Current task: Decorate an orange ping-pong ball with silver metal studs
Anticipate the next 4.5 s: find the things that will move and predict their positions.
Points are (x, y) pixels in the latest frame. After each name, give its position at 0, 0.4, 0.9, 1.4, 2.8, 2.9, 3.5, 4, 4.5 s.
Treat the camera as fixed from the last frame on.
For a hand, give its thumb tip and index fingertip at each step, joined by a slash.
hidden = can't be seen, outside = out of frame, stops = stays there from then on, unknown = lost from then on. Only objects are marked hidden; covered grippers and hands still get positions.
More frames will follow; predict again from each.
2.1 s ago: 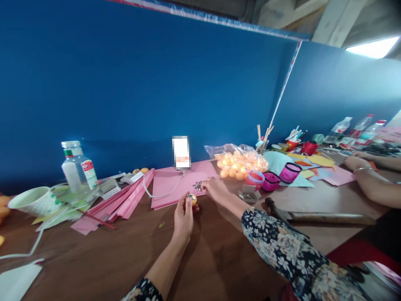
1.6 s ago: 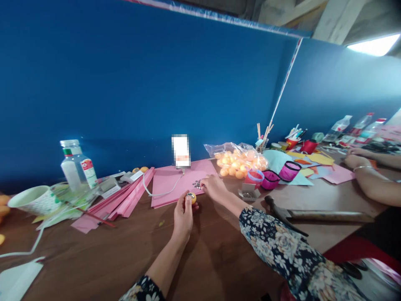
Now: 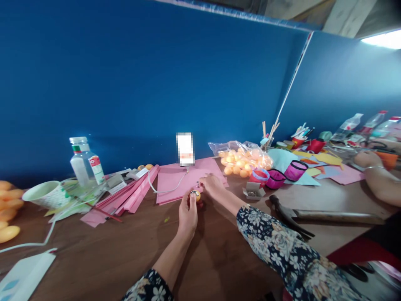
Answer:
right hand: (204, 186)/(203, 187) (202, 183)/(201, 184) (200, 184)/(200, 185) (208, 186)/(205, 188) (202, 187)/(201, 189) (200, 188)/(199, 191) (200, 192)/(196, 190) (222, 177)/(217, 176) (211, 185)/(208, 186)

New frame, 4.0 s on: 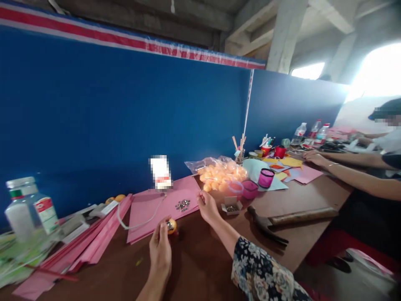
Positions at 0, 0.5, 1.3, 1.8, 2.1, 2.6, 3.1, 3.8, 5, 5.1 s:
left hand: (166, 222)/(168, 215) (166, 225)/(168, 216) (176, 225)/(171, 215) (169, 224)/(166, 214) (172, 224)/(168, 214) (172, 224)/(170, 215) (170, 224)/(168, 215) stops
right hand: (200, 197)/(196, 196) (190, 207)/(187, 209) (191, 206)/(188, 207) (181, 216)/(181, 219) (181, 216)/(181, 215) (180, 217)/(180, 218) (180, 219)/(180, 221) (180, 219)/(180, 223) stops

